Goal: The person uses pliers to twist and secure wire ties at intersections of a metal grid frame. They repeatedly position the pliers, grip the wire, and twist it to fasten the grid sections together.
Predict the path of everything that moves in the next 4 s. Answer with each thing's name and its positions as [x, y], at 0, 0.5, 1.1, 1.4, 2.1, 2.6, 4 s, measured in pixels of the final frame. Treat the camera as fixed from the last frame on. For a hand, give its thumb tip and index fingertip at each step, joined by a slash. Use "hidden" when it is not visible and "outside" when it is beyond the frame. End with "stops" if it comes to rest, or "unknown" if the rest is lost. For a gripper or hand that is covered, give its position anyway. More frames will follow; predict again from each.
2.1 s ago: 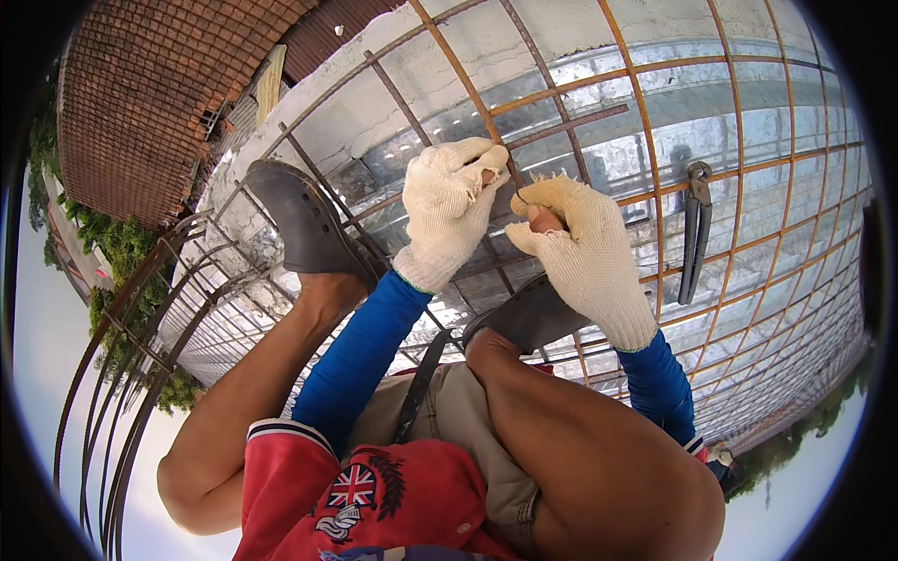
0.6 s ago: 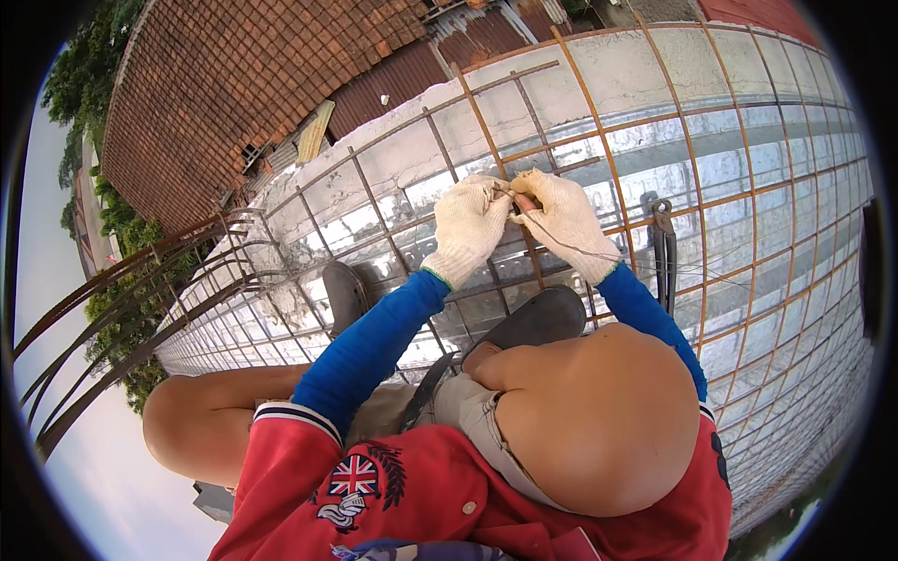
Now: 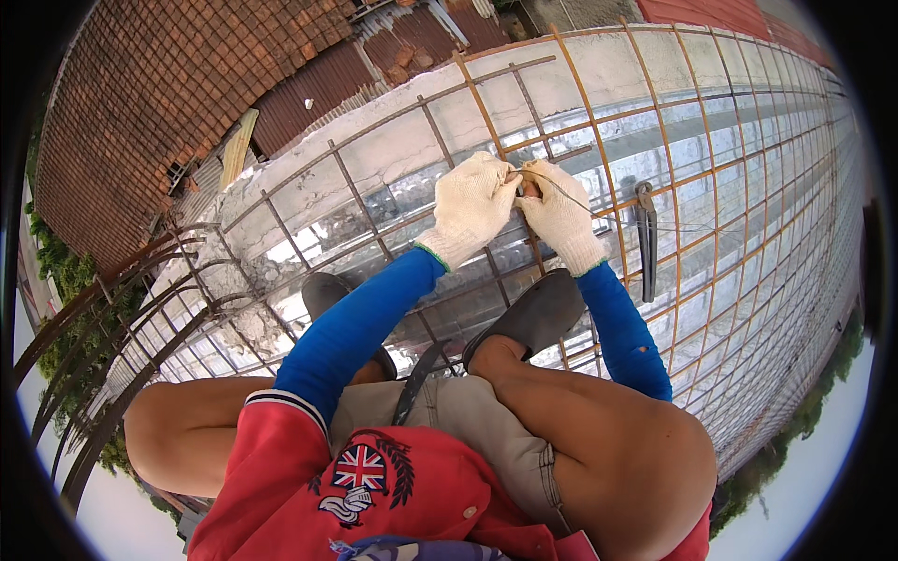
black-handled steel pliers: [647, 236] [647, 236] [647, 236] [647, 236] [647, 236] [647, 236] [589, 248]
thin metal tie wire: [554, 187] [541, 168] [506, 158] [513, 191] [501, 166] [547, 255] hidden
left hand: [516, 182]/[509, 178] [522, 175]/[510, 171] [503, 145]/[492, 138] [500, 164]/[492, 158] [490, 167]/[479, 163] [539, 211]/[542, 216] [596, 264]/[601, 263]
right hand: [525, 184]/[528, 176] [514, 193]/[527, 188] [510, 167]/[512, 187] [522, 210]/[533, 196] [520, 188]/[527, 184] [558, 271]/[551, 271] [599, 296]/[606, 275]

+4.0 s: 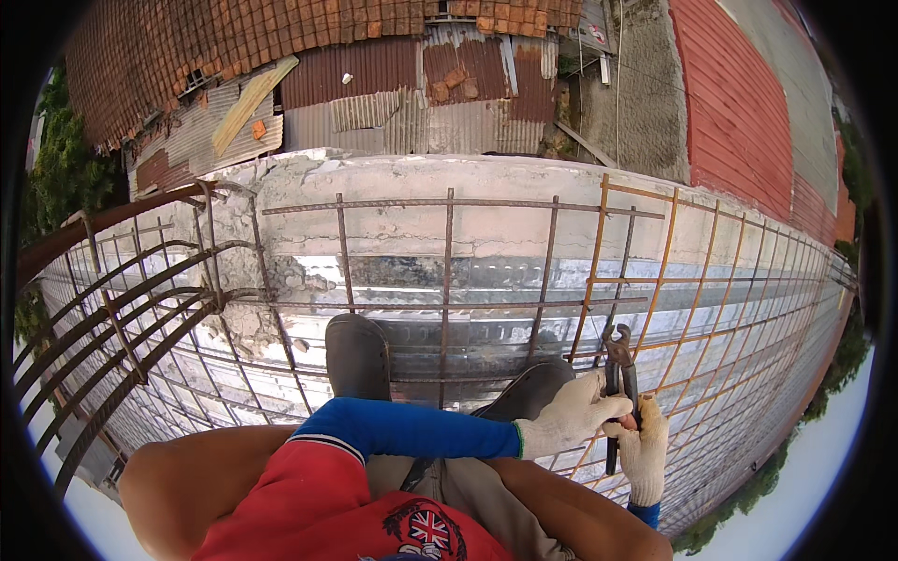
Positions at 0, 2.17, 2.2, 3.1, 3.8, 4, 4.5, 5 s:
black-handled steel pliers: [620, 386] [616, 359] [615, 360] [621, 348] [633, 351] [630, 354] [629, 352] [637, 346]
thin metal tie wire: hidden hidden hidden [595, 351] [615, 375] [604, 361] hidden hidden
left hand: [628, 405]/[626, 402] [624, 366]/[621, 382] [625, 365]/[623, 381] [616, 353]/[617, 361] [635, 397]/[636, 402] [626, 371]/[623, 380] [624, 326]/[627, 343] [644, 320]/[634, 342]
right hand: [609, 422]/[620, 408] [622, 417]/[644, 371] [624, 418]/[646, 370] [655, 393]/[658, 351] [645, 382]/[656, 395] [638, 382]/[648, 398] [644, 382]/[654, 373] [650, 383]/[659, 346]

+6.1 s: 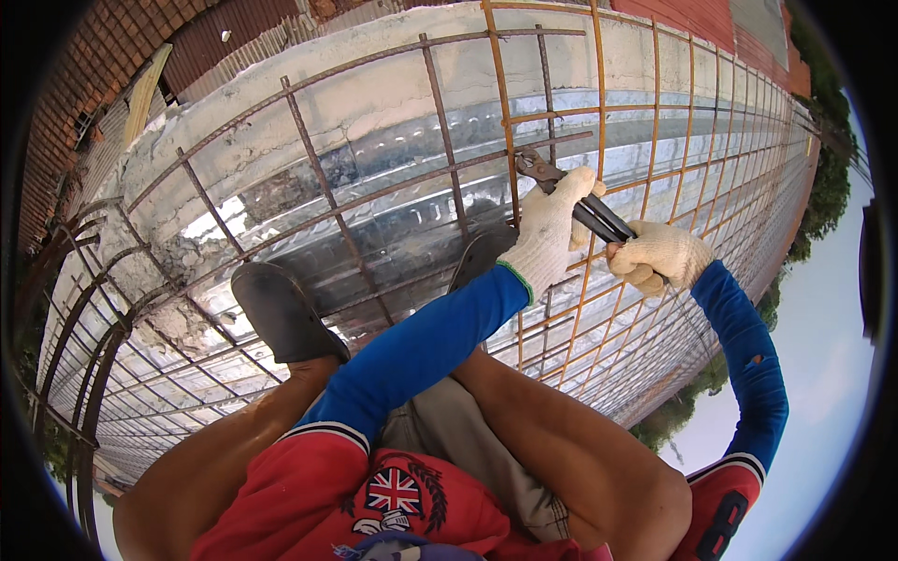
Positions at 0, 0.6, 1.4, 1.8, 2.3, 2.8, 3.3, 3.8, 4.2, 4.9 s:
left hand: [591, 174]/[587, 193] [557, 160]/[580, 191] [573, 153]/[581, 168] [569, 149]/[573, 171] [567, 143]/[572, 166] [559, 136]/[568, 165] [562, 145]/[572, 166] [549, 146]/[576, 167] [543, 145]/[573, 164] [535, 144]/[583, 157]
right hand: [613, 268]/[613, 262] [603, 244]/[594, 244] [599, 248]/[602, 242] [590, 254]/[598, 254] [599, 229]/[599, 258] [598, 255]/[603, 253] [589, 250]/[596, 259] [590, 244]/[603, 225] [593, 235]/[597, 204] [609, 222]/[613, 193]

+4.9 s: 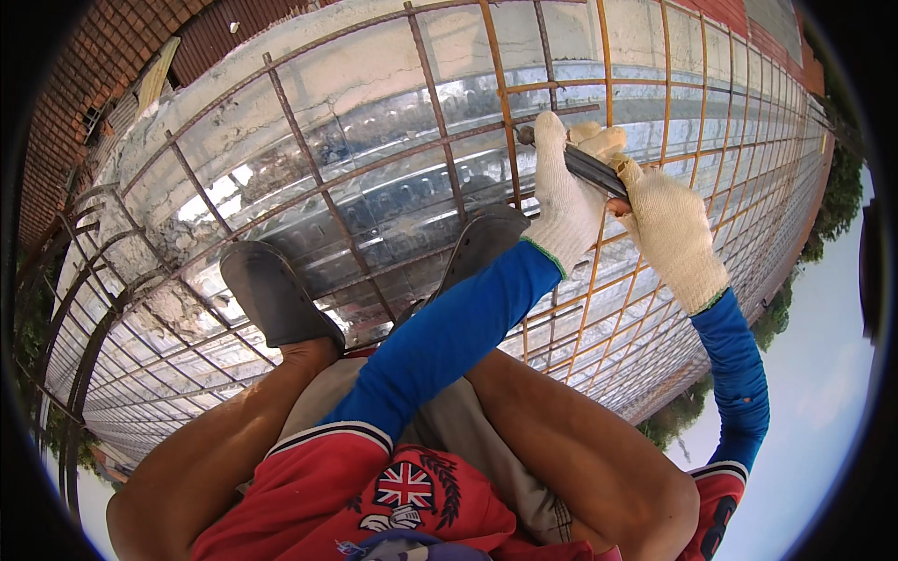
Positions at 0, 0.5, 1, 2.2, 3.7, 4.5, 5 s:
black-handled steel pliers: [592, 171] [591, 157] [593, 164] [585, 202] [582, 183] [581, 183] [591, 192]
left hand: [535, 116]/[589, 130] [541, 112]/[586, 126] [550, 114]/[587, 129] [572, 133]/[572, 151] [547, 124]/[575, 142] [572, 129]/[576, 144] [573, 117]/[575, 145]
right hand: [619, 202]/[623, 170] [628, 179]/[634, 153] [616, 191]/[630, 175] [585, 237]/[600, 220] [605, 220]/[612, 199] [597, 225]/[618, 187] [603, 237]/[606, 221]

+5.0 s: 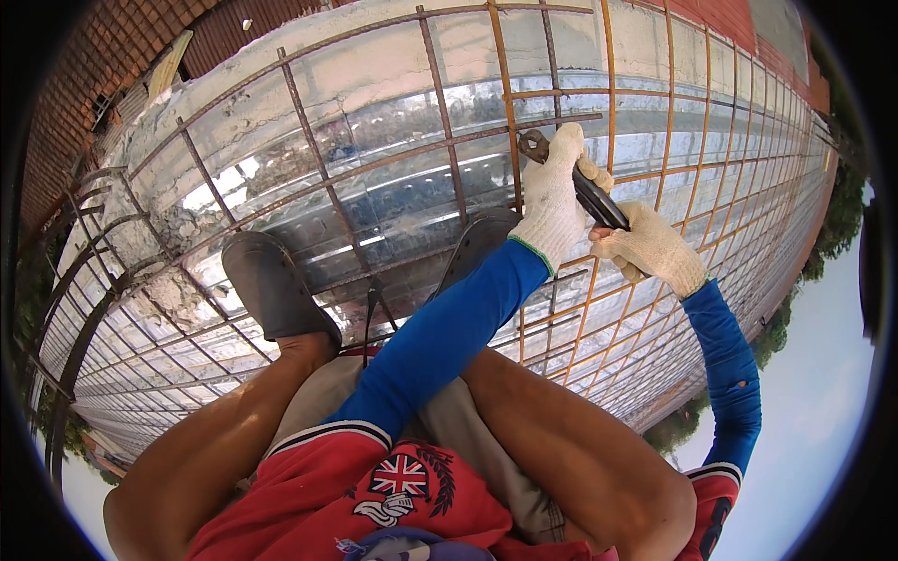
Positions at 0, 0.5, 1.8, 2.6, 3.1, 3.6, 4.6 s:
left hand: [576, 124]/[578, 152] [569, 122]/[576, 155] [573, 120]/[584, 147] [581, 137]/[581, 162] [576, 137]/[585, 153] [578, 147]/[595, 151] [578, 135]/[579, 160]
right hand: [603, 244]/[606, 229] [609, 257]/[610, 249] [618, 235]/[616, 220] [596, 242]/[604, 213] [596, 248]/[602, 220] [608, 239]/[612, 221] [594, 240]/[608, 230]

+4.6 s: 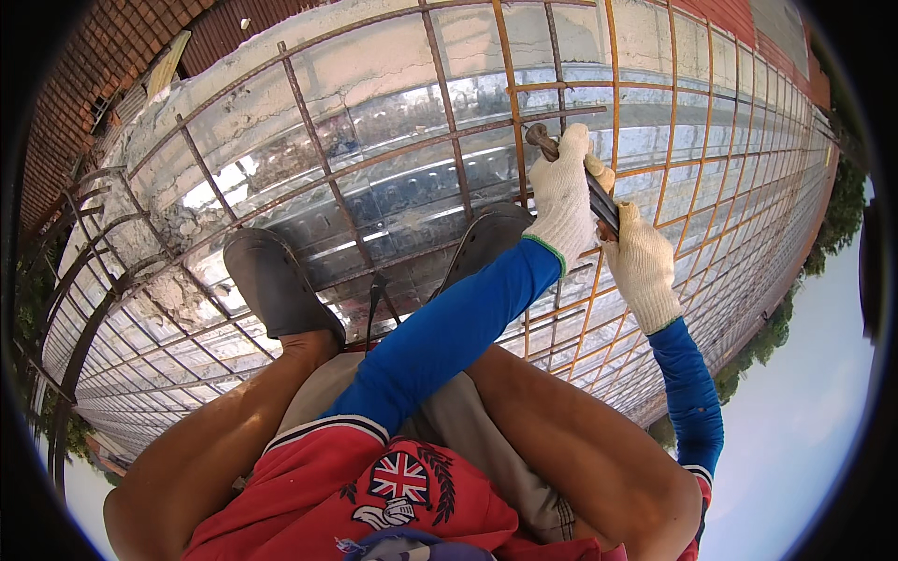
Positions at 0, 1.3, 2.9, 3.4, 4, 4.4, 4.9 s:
black-handled steel pliers: [596, 196] [613, 226] [619, 237] stops
thin metal tie wire: hidden [571, 240] [530, 252] [540, 240] [553, 224] [544, 231] [528, 223]
left hand: [583, 128]/[585, 153] [589, 251]/[592, 246] [477, 214]/[480, 202] [489, 214]/[492, 203] [530, 224]/[540, 209] [523, 226]/[517, 215] [497, 195]/[488, 177]
right hand: [599, 234]/[613, 224] [600, 262]/[610, 254] [545, 282]/[548, 265] [543, 268]/[543, 252] [562, 253]/[565, 233] [546, 254]/[554, 236] [542, 264]/[555, 250]

